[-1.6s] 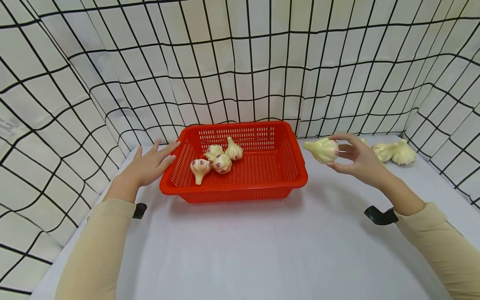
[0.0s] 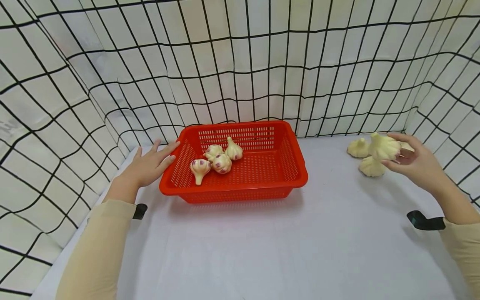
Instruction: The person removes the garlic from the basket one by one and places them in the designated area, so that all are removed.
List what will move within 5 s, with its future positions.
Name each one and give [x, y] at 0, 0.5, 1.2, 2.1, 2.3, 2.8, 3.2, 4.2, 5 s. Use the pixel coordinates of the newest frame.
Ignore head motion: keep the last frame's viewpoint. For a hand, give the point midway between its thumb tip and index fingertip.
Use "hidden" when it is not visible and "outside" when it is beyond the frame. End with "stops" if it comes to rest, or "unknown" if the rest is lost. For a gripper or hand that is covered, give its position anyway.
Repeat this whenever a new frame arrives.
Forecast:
white garlic bulb: [385, 148] [400, 151] [401, 164] [399, 168] stops
right hand: [373, 150] [387, 152] [391, 167] [391, 168] [391, 168] [391, 169] [395, 169] [413, 151] [366, 134]

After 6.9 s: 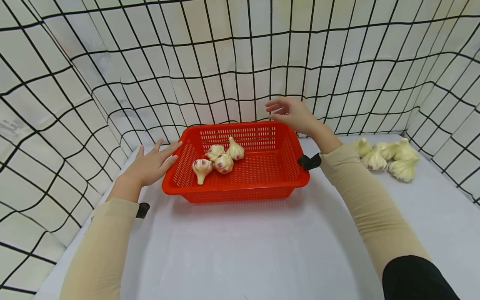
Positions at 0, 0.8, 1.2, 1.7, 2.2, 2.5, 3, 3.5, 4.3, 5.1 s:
white garlic bulb: [235, 150] [235, 150] [235, 150] [235, 150] [236, 155] [236, 156] [237, 156] [240, 149] [249, 140] [277, 136]
right hand: [259, 112] [231, 133] [227, 142] [224, 150] [225, 156] [225, 156] [224, 156] [229, 149] [238, 141] [266, 136]

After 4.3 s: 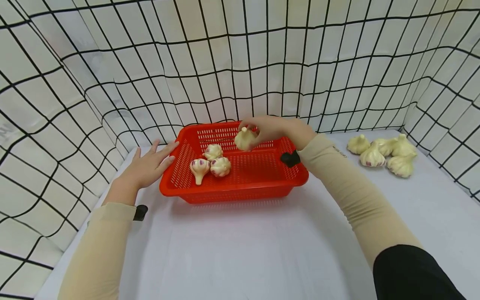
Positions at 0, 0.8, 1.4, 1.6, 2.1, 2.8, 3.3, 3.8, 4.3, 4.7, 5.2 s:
white garlic bulb: [246, 139] [274, 134] [301, 136] [310, 137] [332, 139] [366, 135] [395, 131] [421, 132] [438, 142] [439, 154] [433, 163]
right hand: [235, 141] [263, 135] [291, 136] [299, 137] [321, 138] [354, 134] [380, 129] [408, 127] [427, 137] [433, 151] [428, 160]

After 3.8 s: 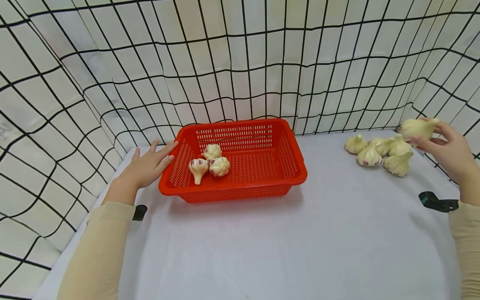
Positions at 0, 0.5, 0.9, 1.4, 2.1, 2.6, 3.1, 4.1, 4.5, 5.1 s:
white garlic bulb: [417, 131] [433, 141] [434, 153] [429, 162] [422, 165] stops
right hand: [404, 127] [423, 136] [429, 150] [424, 159] [416, 160] [413, 160] [419, 159] [406, 129] [380, 122] [336, 118]

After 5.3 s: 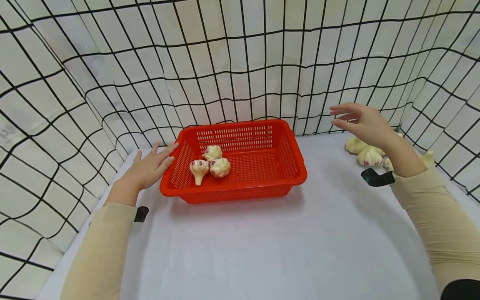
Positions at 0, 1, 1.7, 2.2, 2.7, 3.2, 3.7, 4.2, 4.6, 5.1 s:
purple-streaked white garlic bulb: [220, 167] [220, 167] [220, 167] [220, 167] [220, 167] [221, 169] [222, 169] [224, 161] [226, 152] [239, 140]
right hand: [320, 117] [258, 120] [226, 132] [213, 149] [208, 158] [207, 162] [208, 167] [210, 160] [215, 152] [227, 143]

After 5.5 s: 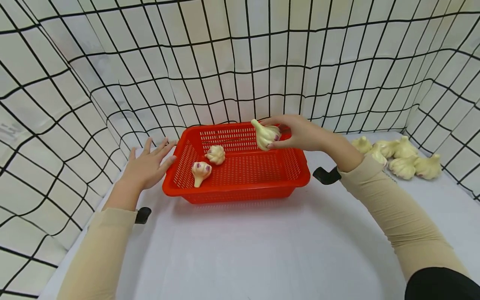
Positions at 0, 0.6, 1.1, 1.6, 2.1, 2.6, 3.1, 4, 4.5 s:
purple-streaked white garlic bulb: [267, 137] [305, 141] [329, 148] [345, 154] [368, 166] [380, 173] [388, 176] stops
right hand: [256, 138] [295, 143] [319, 150] [337, 155] [359, 168] [371, 174] [378, 177] stops

